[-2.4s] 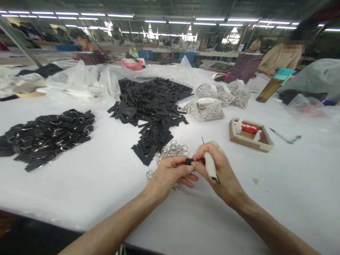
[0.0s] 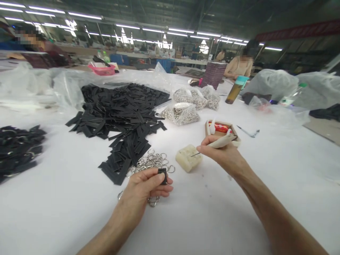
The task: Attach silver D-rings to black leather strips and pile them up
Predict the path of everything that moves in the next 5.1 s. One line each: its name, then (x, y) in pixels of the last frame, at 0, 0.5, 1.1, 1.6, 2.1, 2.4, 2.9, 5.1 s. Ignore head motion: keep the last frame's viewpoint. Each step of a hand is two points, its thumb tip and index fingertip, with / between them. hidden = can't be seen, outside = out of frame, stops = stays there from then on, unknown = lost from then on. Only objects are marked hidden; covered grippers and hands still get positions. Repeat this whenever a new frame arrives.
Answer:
awl with white wrapped handle: (220, 143) (202, 146) (222, 141) (207, 154) (204, 156) (203, 157) (220, 150) (190, 182)
folded black leather strip with D-ring: (163, 176) (163, 175) (164, 175) (165, 177) (167, 180) (167, 183) (165, 183) hidden
right hand: (198, 148)/(202, 152) (195, 153)/(195, 154) (198, 150)/(201, 152) (184, 159)/(192, 165) (181, 164)/(188, 168) (179, 166)/(186, 170) (196, 153)/(200, 155) (180, 177)/(174, 174)

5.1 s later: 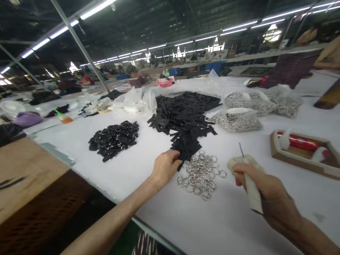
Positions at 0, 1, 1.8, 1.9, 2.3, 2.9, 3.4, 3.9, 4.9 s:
awl with white wrapped handle: (251, 186) (211, 212) (254, 173) (256, 173) (245, 180) (237, 184) (240, 186) (234, 190) (239, 184)
black leather strip: hidden (192, 164) (217, 171) (219, 172) (219, 178) (219, 181) (217, 180) (215, 176) (213, 175)
silver D-ring: hidden hidden (230, 168) (232, 165) (232, 164) (224, 169) (222, 170) (216, 174) (219, 172)
left hand: (180, 162)/(180, 160) (193, 165)/(192, 158) (221, 169)/(221, 169) (223, 172)/(225, 173) (222, 178)/(228, 182) (222, 180)/(223, 166) (220, 179)/(222, 166) (219, 175)/(217, 162) (217, 167)/(215, 172)
right hand: (239, 177)/(232, 173) (210, 199)/(202, 201) (236, 167)/(239, 161) (238, 166)/(241, 161) (239, 169)/(234, 166) (231, 176)/(225, 172) (230, 175)/(225, 170) (226, 180)/(220, 176) (226, 175)/(224, 173)

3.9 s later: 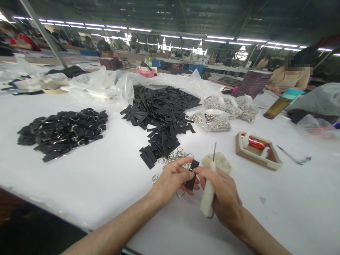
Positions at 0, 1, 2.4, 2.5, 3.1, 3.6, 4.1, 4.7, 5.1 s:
awl with white wrapped handle: (209, 188) (214, 182) (216, 173) (216, 173) (214, 172) (215, 172) (215, 174) stops
black leather strip: (192, 175) (191, 174) (196, 166) (196, 165) (195, 166) stops
left hand: (196, 174)/(195, 160) (195, 166)/(193, 171) (201, 172)/(205, 174) stops
right hand: (203, 178)/(197, 175) (203, 173)/(202, 171) (203, 169)/(207, 164) (203, 169)/(207, 165) (202, 170)/(206, 165) (203, 169)/(207, 164) (203, 170)/(207, 167) stops

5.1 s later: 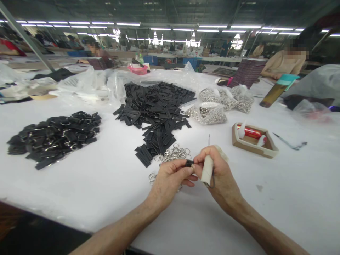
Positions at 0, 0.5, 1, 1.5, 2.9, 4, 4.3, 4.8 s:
awl with white wrapped handle: (208, 169) (208, 170) (256, 150) (248, 151) (263, 147) (242, 151) (259, 149) (237, 171)
black leather strip: (189, 164) (189, 163) (187, 166) (199, 164) (199, 164) (203, 171) (201, 170) (195, 165)
silver D-ring: hidden hidden (188, 173) (201, 171) (200, 171) hidden hidden hidden
left hand: (194, 169)/(198, 171) (193, 167)/(195, 171) (192, 166)/(193, 172) (207, 164)/(204, 168) (203, 165)/(205, 168) (207, 172)/(209, 180) (205, 171)/(207, 178) (200, 164)/(202, 169)
right hand: (197, 166)/(199, 163) (195, 165)/(198, 164) (233, 145)/(230, 152) (230, 153)/(229, 155) (233, 148)/(237, 153) (219, 157)/(224, 160) (228, 150)/(233, 156) (212, 158)/(209, 153)

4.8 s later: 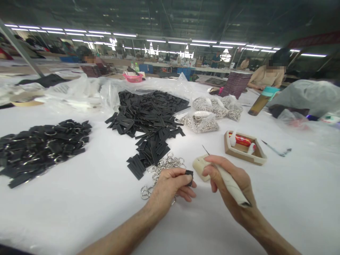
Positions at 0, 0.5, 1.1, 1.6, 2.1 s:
awl with white wrapped handle: (229, 183) (211, 195) (209, 188) (239, 157) (235, 150)
black leather strip: (189, 176) (187, 176) (189, 172) (177, 161) (178, 161)
left hand: (195, 176)/(196, 181) (192, 176)/(193, 183) (194, 173)/(195, 182) (183, 161)/(180, 165) (183, 161)/(180, 166)
right hand: (206, 169)/(203, 164) (195, 179)/(194, 179) (197, 174)/(196, 178) (224, 156)/(220, 155) (242, 142)/(227, 146)

